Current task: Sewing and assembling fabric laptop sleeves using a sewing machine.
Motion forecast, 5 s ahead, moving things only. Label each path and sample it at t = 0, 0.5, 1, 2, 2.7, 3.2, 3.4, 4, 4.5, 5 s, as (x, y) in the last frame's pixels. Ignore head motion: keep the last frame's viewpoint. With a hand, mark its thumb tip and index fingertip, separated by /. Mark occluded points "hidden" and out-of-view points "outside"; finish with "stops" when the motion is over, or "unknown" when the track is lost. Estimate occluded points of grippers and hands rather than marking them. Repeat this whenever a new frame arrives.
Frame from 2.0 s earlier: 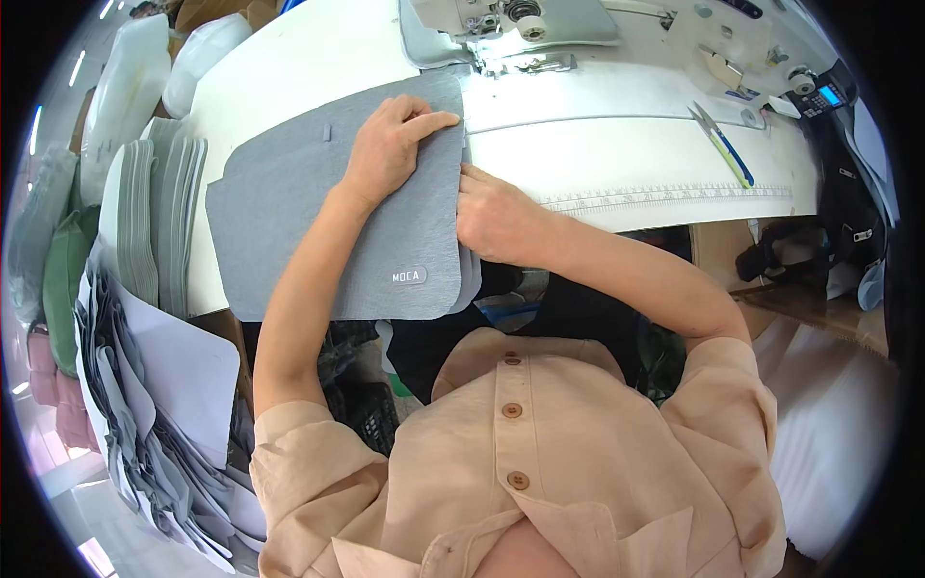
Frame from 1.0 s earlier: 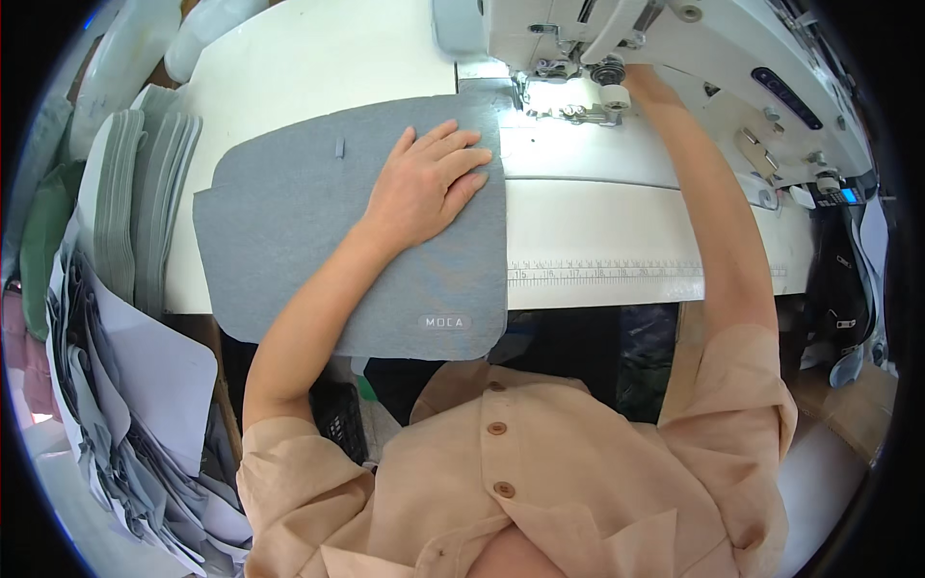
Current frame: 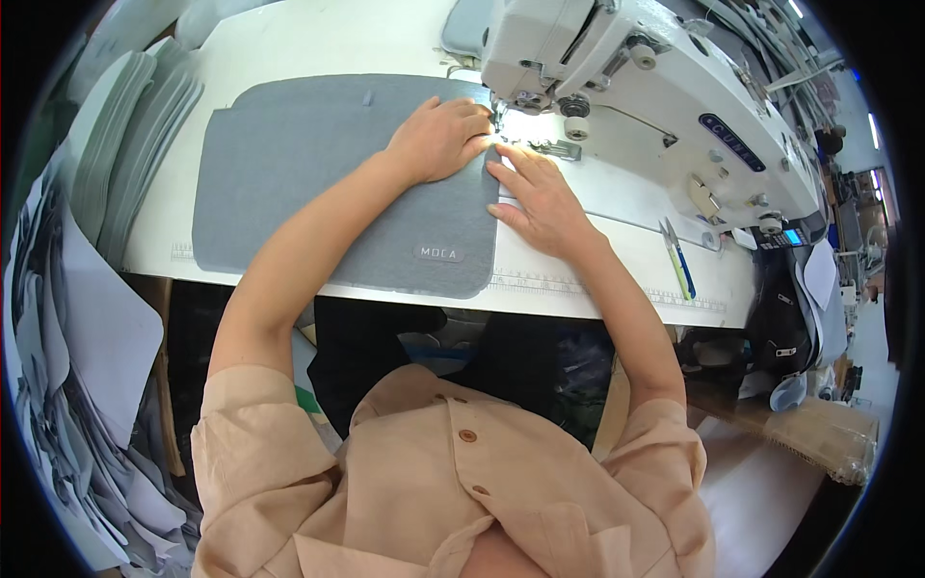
grey fabric sleeve panel with MOCA logo: (347, 185) (359, 158) (351, 145) (376, 276) (380, 274) (379, 273) (379, 274) (388, 271) (348, 296) (358, 348)
left hand: (483, 140)/(483, 130) (483, 117)/(481, 111) (440, 85)/(426, 86) (345, 95)/(344, 96) (350, 114)/(350, 115) (350, 132)/(352, 131) (348, 139)/(347, 136) (346, 94)/(340, 91) (346, 172)/(326, 145) (358, 297)/(370, 252)
right hand: (493, 208)/(494, 166) (497, 198)/(493, 161) (501, 204)/(502, 174) (392, 199)/(379, 158) (384, 191)/(380, 154) (394, 194)/(382, 161) (395, 193)/(381, 160) (366, 91)/(366, 48) (366, 160)/(387, 148) (383, 275)/(393, 256)

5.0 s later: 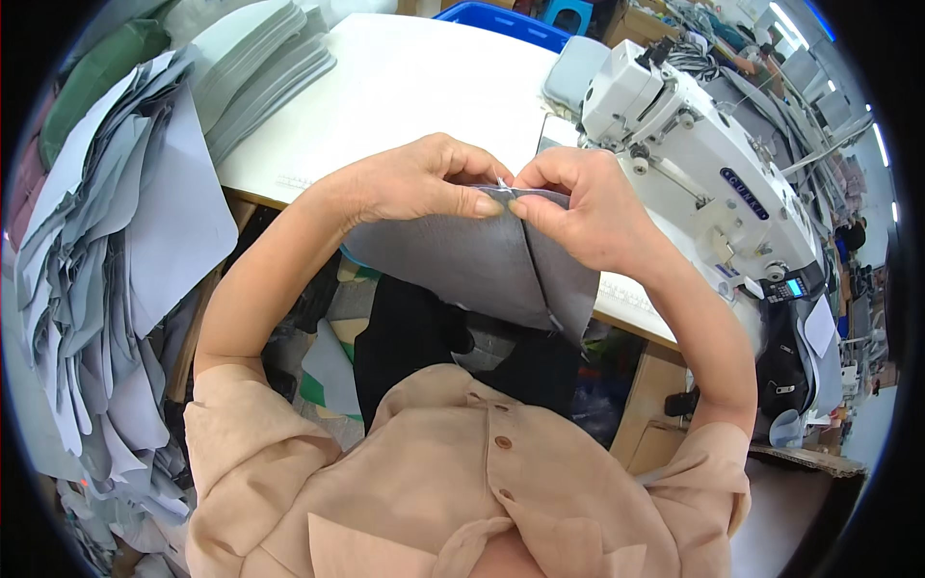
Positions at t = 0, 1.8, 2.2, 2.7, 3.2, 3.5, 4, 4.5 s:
grey fabric sleeve panel with MOCA logo: (477, 263) (432, 185) (456, 148) (466, 125) (485, 122) (452, 103) (437, 133) (433, 178)
stack of pale grey-green lining sheets: (243, 61) (243, 61) (243, 61) (243, 61) (243, 61) (243, 61) (243, 61) (257, 39)
left hand: (499, 217)/(504, 199) (532, 198)/(538, 192) (549, 183)/(554, 179) (558, 171)/(562, 170) (560, 169)/(568, 168) (551, 153)/(554, 139) (447, 179)/(439, 169) (253, 47)/(253, 40)
right hand: (523, 205)/(526, 200) (555, 226)/(553, 203) (566, 214)/(566, 193) (567, 204)/(570, 185) (574, 209)/(575, 192) (566, 203)/(568, 189) (465, 219)/(450, 176) (464, 255)/(438, 214)

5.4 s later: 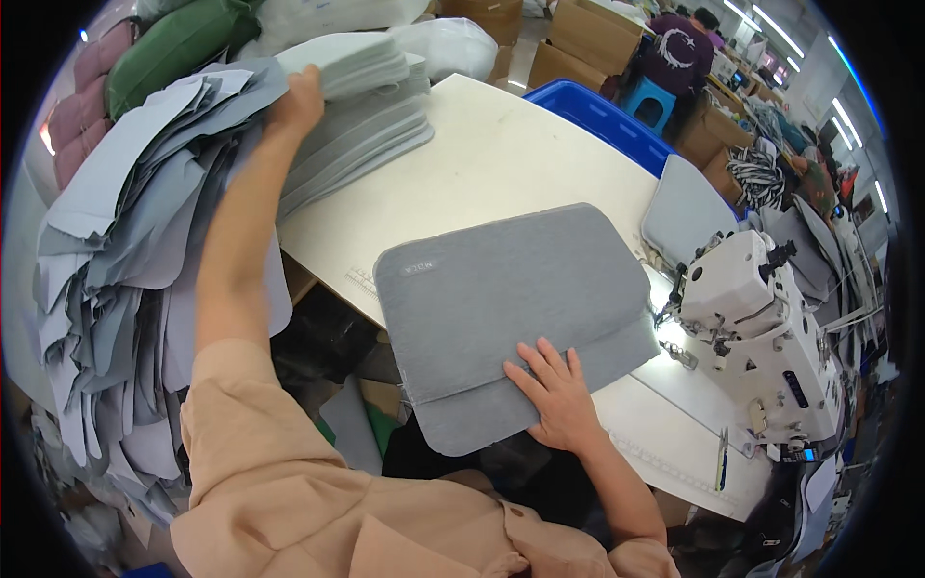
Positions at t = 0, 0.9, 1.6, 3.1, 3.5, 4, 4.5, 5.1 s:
grey fabric sleeve panel with MOCA logo: (513, 318) (517, 315) (511, 321) (517, 310) (541, 287) (638, 231) (667, 237) (462, 338)
pale grey-green lining sheet: hidden hidden hidden (377, 61) (359, 72) (453, 258) (463, 327) (503, 426)
stack of pale grey-green lining sheets: (347, 65) (351, 92) (344, 109) (382, 103) stops
left hand: (313, 94)/(310, 76) (369, 94)/(367, 83) (375, 141)/(374, 134) (343, 76)/(334, 74) (332, 51)/(331, 55) (445, 303)/(441, 297) (473, 337)/(487, 294) (363, 300)/(363, 281)
right hand: (530, 417)/(509, 367) (540, 415)/(515, 362) (531, 422)/(510, 364) (532, 398)/(514, 351) (546, 368)/(547, 331) (647, 297)/(623, 282) (683, 224)/(679, 210) (530, 390)/(488, 387)

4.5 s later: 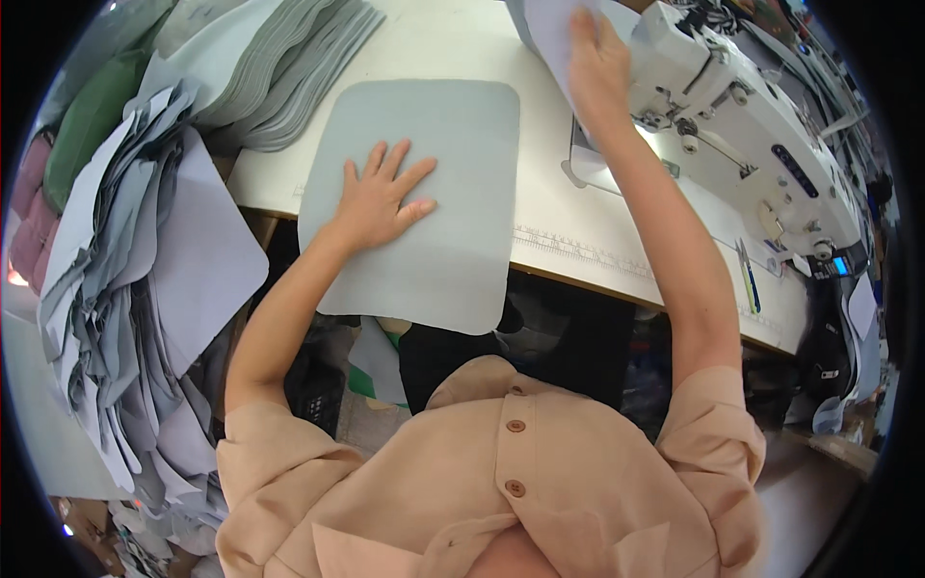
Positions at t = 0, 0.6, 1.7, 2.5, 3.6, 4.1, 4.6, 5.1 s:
grey fabric sleeve panel with MOCA logo: (567, 36) (411, 207) (429, 211) (425, 226) (437, 231) (492, 233) (506, 226) (520, 218)
pale grey-green lining sheet: (416, 202) (501, 294) (502, 318) (521, 314) hidden hidden hidden hidden
left hand: (428, 207)/(428, 165) (319, 219)/(316, 204) (495, 89)/(482, 89) (469, 111)/(457, 115) (469, 103)/(457, 102) (595, 129)/(585, 123) (598, 119)/(582, 115) (591, 135)/(589, 112)
right hand: (570, 14)/(572, 12) (504, 238)/(455, 246) (498, 249)/(452, 248) (514, 254)/(464, 228) (520, 239)/(496, 209) (591, 276)/(588, 225) (604, 259)/(598, 214) (605, 301)/(622, 261)

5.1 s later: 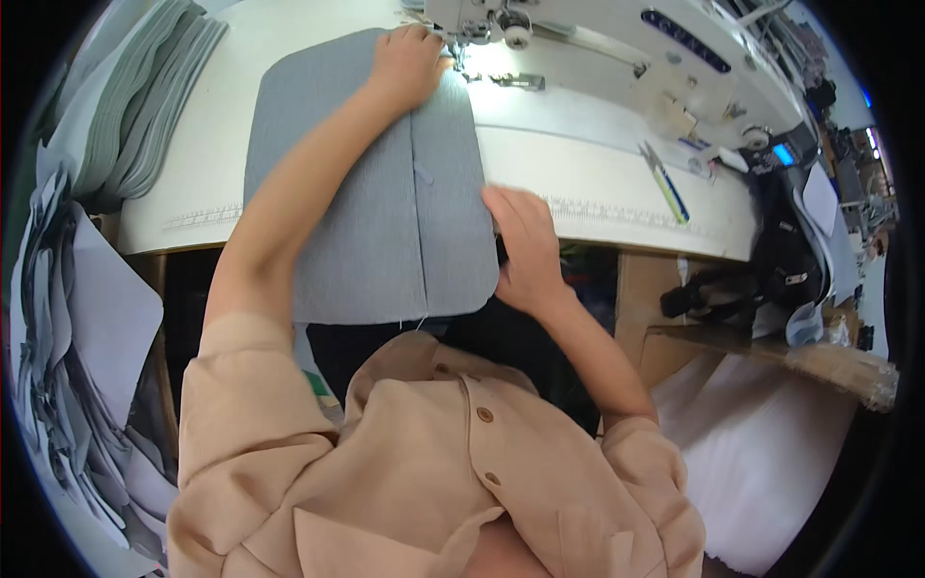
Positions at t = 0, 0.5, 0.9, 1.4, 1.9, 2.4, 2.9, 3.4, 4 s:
grey fabric sleeve panel with MOCA logo: (370, 181) (364, 177) (347, 180) (353, 184) (356, 178) (366, 173) (357, 163) (349, 103) (356, 39)
pale grey-green lining sheet: hidden hidden (406, 291) (428, 299) hidden hidden hidden hidden hidden
left hand: (444, 72)/(439, 49) (403, 302)/(441, 249) (373, 275)/(410, 244) (382, 281)/(418, 259) (387, 274)/(419, 255) (411, 287)/(439, 263) (421, 294)/(439, 271) (420, 195)/(444, 180) (429, 93)/(443, 90)
right hand: (482, 247)/(487, 197) (447, 270)/(444, 247) (432, 266)/(427, 265) (440, 275)/(432, 272) (454, 242)/(438, 251) (459, 251)/(473, 235) unknown

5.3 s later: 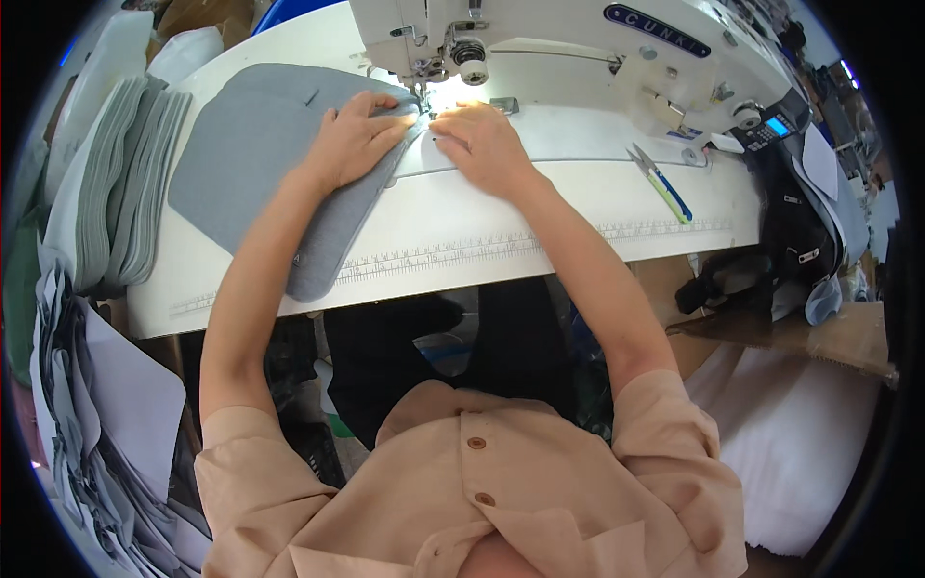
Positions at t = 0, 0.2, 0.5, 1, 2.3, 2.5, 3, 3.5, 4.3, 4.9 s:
grey fabric sleeve panel with MOCA logo: (282, 166) (296, 186) (309, 213) (320, 213) (333, 222) (334, 222) (333, 225) (334, 223) (326, 226) (316, 220)
left hand: (405, 133)/(406, 125) (419, 133)/(417, 122) (423, 133)/(415, 125) (428, 132)/(421, 127) (409, 262)/(412, 252) (419, 273)/(421, 259) (428, 293)/(424, 263) (409, 284)/(422, 261) (413, 285)/(431, 264) (422, 282)/(434, 265)
right hand: (443, 144)/(439, 133) (446, 140)/(440, 128) (448, 138)/(441, 126) (454, 151)/(448, 132) (487, 286)/(472, 273) (486, 289)/(469, 271) (481, 297)/(467, 264) (483, 298)/(473, 265) (485, 299)/(472, 273) (435, 213)/(457, 147)

